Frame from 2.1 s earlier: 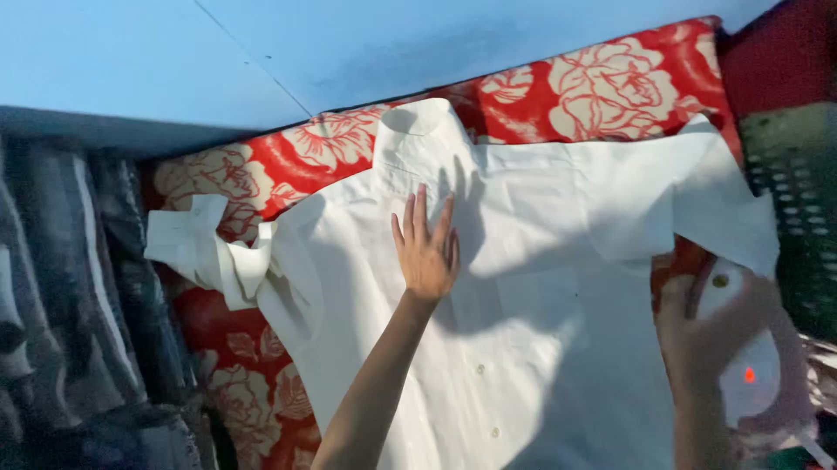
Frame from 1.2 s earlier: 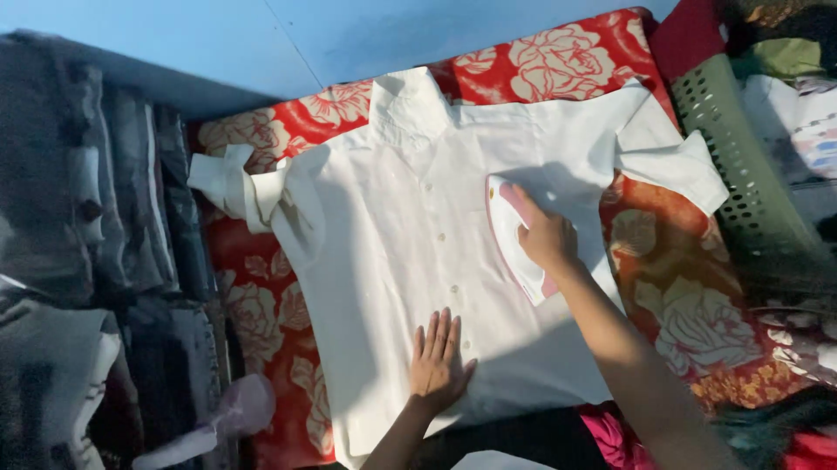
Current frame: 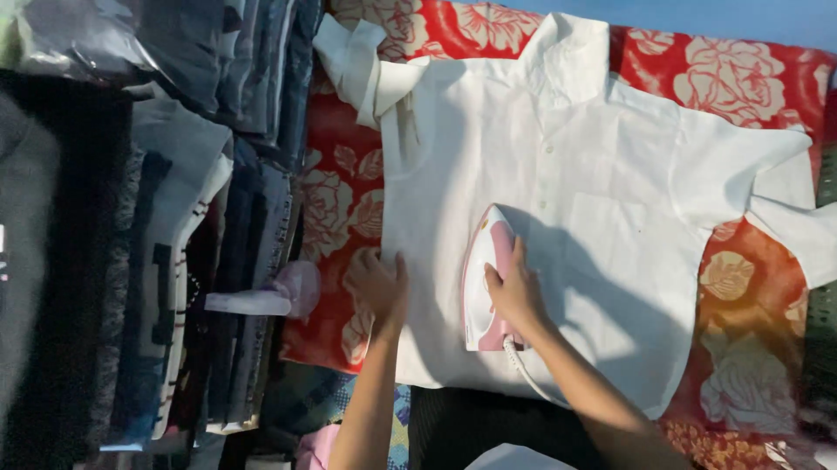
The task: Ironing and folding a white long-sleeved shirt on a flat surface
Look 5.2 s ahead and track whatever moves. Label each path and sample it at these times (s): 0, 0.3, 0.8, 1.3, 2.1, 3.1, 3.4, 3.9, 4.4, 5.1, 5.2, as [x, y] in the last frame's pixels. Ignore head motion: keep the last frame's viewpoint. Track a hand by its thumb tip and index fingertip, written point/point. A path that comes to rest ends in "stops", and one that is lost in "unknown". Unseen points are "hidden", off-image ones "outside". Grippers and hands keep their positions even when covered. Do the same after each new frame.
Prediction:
pink and white iron: [494, 281] [492, 225] [474, 248] [444, 302] [460, 319] [469, 105] [473, 171] [518, 163] [501, 211] [493, 155] [499, 128]
left hand: [402, 253]/[376, 250] [410, 221]/[386, 217] [407, 306]/[389, 302] [366, 404]/[363, 388] [360, 373]/[353, 379] [397, 236]/[372, 212] stops
right hand: [487, 271]/[515, 241] [496, 211]/[520, 174] [478, 249]/[480, 197] [440, 314]/[405, 267] [449, 320]/[467, 271] [471, 90]/[485, 56] [469, 169]/[489, 132] [529, 152]/[553, 123] [514, 197]/[543, 182] [497, 148]/[512, 116] [506, 113]/[520, 81]

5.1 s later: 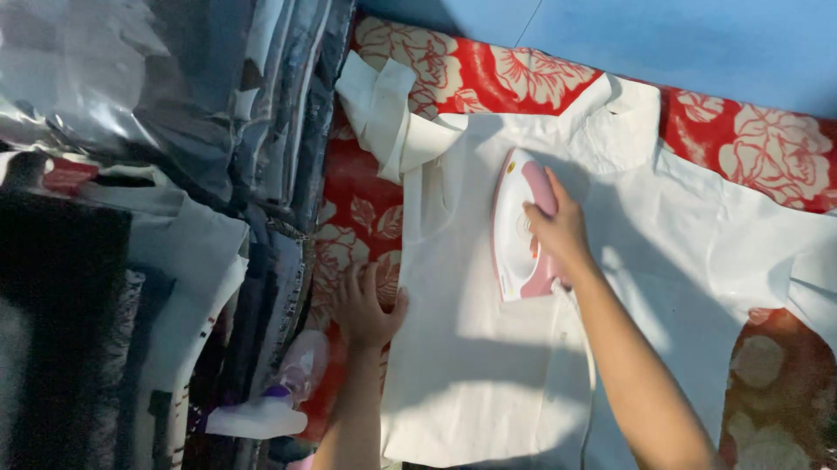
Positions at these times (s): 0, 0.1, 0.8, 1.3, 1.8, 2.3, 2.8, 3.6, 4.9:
pink and white iron: [527, 225] [532, 189] [442, 363] [451, 382] [477, 333] [499, 313] [582, 401] [691, 396] [638, 358]
left hand: [403, 289]/[378, 263] [405, 289]/[379, 264] [378, 281]/[375, 259] [393, 286]/[374, 263] [403, 289]/[369, 262] [402, 287]/[370, 261] [394, 282]/[372, 258] [557, 382]/[535, 329] [562, 384]/[534, 331]
right hand: [526, 208]/[544, 172] [536, 166]/[553, 131] [413, 370]/[429, 314] [431, 389]/[437, 330] [465, 326]/[494, 286] [491, 297]/[526, 263] [588, 390]/[616, 342] [683, 392]/[699, 348] [635, 361]/[617, 307]

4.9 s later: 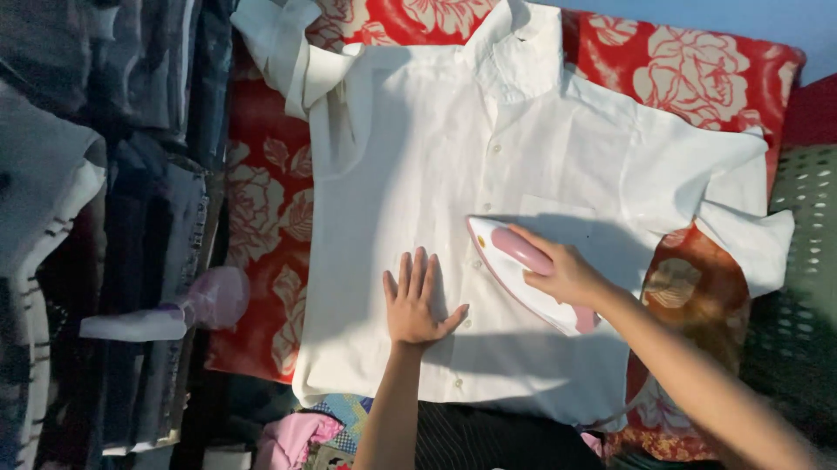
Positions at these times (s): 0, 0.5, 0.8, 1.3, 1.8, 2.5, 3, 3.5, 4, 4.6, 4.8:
pink and white iron: [534, 274] [548, 220] [567, 253] [538, 177] [541, 182] [572, 162] [578, 168] [603, 164] [611, 304] [587, 359] [629, 364]
left hand: [467, 307]/[435, 256] [473, 305]/[443, 254] [469, 309]/[439, 257] [460, 309]/[430, 257] [461, 308]/[429, 258] [463, 304]/[432, 252] [465, 306]/[432, 254] [462, 305]/[431, 252] [454, 304]/[424, 252] [461, 303]/[433, 250] [451, 294]/[427, 252]
right hand: [530, 277]/[514, 228] [549, 219]/[538, 171] [556, 252]/[547, 205] [531, 159]/[541, 123] [536, 168]/[546, 129] [570, 144]/[596, 116] [573, 149]/[599, 120] [606, 136]/[618, 120] [602, 291]/[632, 261] [561, 339]/[585, 294] [612, 340]/[637, 303]

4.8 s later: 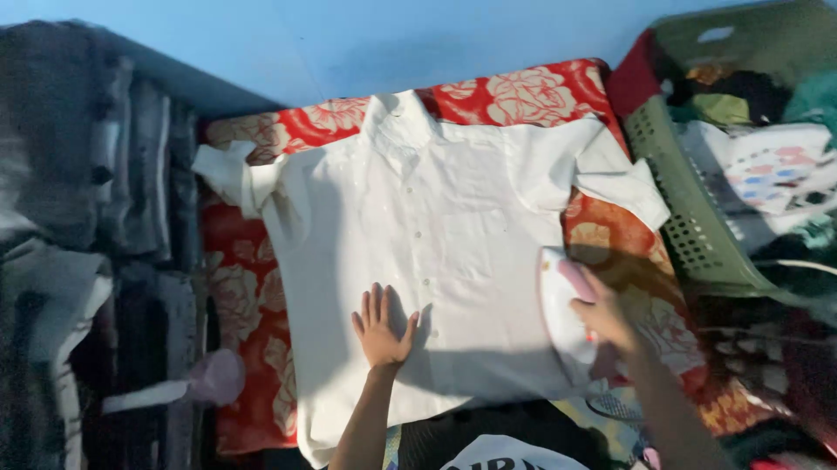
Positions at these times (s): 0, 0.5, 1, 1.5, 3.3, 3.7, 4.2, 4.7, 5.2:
white long-sleeved shirt: [422, 261] [422, 261] [418, 270] [429, 303] [562, 172] [441, 213] [390, 207] [410, 206] [409, 198]
pink and white iron: [573, 313] [643, 280] stops
left hand: [419, 316]/[389, 288] [309, 311]/[270, 318] [302, 340]/[271, 325] [322, 256]/[317, 226] unknown
right hand: [562, 304]/[572, 267] [552, 263]/[553, 233] [555, 269]/[561, 269] [516, 215]/[512, 190] [606, 355]/[596, 343] [347, 390]/[343, 375] [437, 324]/[440, 291] [629, 298]/[639, 275] [442, 399]/[441, 397]

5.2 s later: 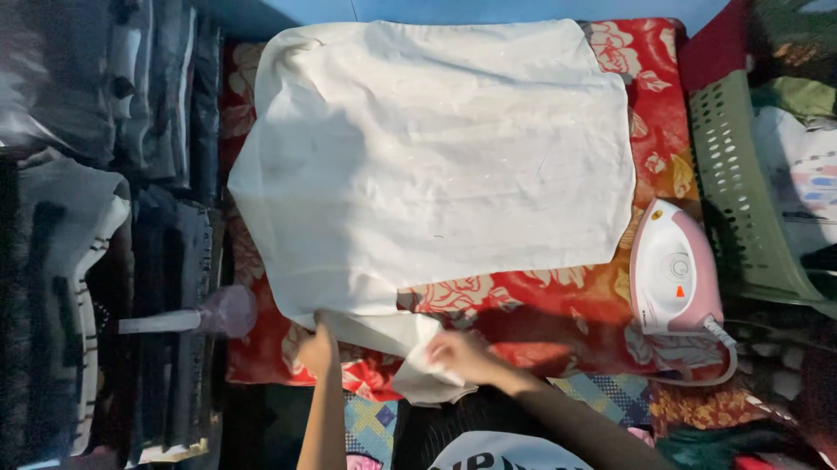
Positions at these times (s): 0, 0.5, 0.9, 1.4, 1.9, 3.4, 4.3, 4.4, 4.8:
white long-sleeved shirt: [432, 163] [436, 181] [450, 191] [441, 211] [441, 218] [428, 191] stops
pink and white iron: [674, 270] [674, 270] [674, 270] [674, 270] [674, 270] [674, 270] [518, 253] [492, 260] [634, 242]
left hand: [317, 318]/[308, 325] [307, 353]/[294, 346] [285, 341]/[270, 334] [267, 159]/[259, 174] [306, 146]/[300, 125] [340, 151]/[317, 128] [441, 265]/[426, 233] [444, 265]/[427, 234] [449, 265]/[432, 233]
right hand: [438, 359]/[438, 357] [591, 278]/[601, 278] [587, 302]/[617, 305] [551, 100]/[571, 92] [549, 70]/[559, 65] [578, 111]/[606, 91] [517, 259]/[531, 259] [490, 266]/[504, 260] [644, 242]/[674, 212]

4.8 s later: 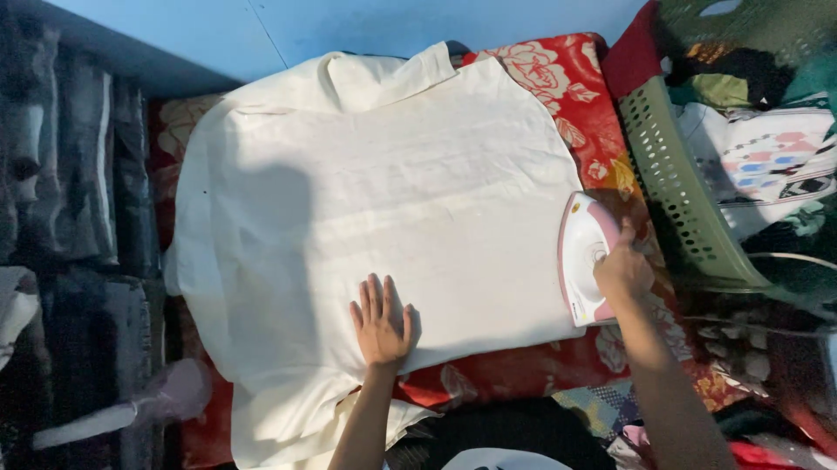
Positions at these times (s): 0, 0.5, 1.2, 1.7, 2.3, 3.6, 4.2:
pink and white iron: [592, 258] [584, 249] [570, 260] [478, 238] [554, 170] [503, 118] [505, 127]
right hand: [601, 257]/[626, 224] [592, 242]/[602, 222] [583, 256]/[574, 231] [490, 227]/[483, 210] [559, 161]/[568, 147] [503, 82]/[506, 81] [501, 87]/[508, 91]

